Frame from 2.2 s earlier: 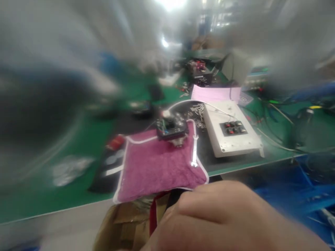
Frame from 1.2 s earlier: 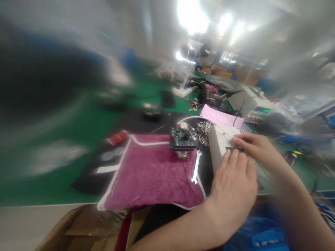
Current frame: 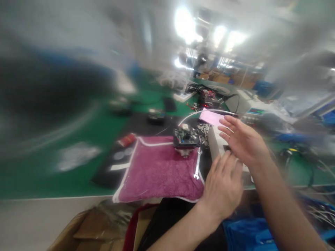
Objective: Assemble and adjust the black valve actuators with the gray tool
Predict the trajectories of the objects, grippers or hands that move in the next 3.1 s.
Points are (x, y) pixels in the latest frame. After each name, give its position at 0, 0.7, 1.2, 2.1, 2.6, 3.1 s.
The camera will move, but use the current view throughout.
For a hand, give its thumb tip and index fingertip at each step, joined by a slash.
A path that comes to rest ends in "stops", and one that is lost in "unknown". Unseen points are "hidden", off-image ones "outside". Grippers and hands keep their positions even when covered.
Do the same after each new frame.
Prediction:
black valve actuator with metal valve and white cable: (186, 139) (184, 144) (186, 161) (189, 157) (189, 157) (185, 160)
small translucent round cap: (119, 156) (119, 156) (139, 161) (186, 173) hidden hidden
left hand: (242, 180)/(241, 161) (130, 171)/(128, 163) (118, 162)/(122, 155) (181, 186)/(186, 170) (178, 189)/(188, 172) (129, 154)/(130, 151)
right hand: (233, 122)/(224, 120) (181, 157)/(192, 126) (196, 149)/(186, 148) (202, 149)/(186, 148) stops

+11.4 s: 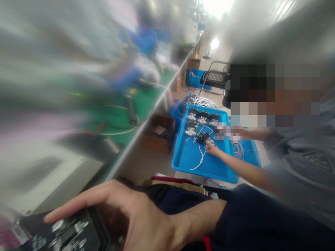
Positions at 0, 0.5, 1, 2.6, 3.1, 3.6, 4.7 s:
black valve actuator with metal valve and white cable: hidden (128, 198) (151, 181) (138, 193) (122, 196) (120, 198) (173, 142)

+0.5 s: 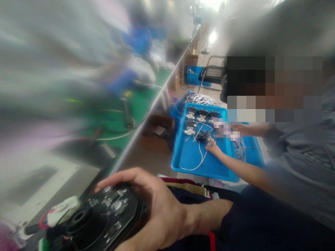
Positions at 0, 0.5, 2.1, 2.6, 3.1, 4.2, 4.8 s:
black valve actuator with metal valve and white cable: (99, 220) (139, 190) (126, 203) (109, 207) (111, 207) (166, 145) (187, 139)

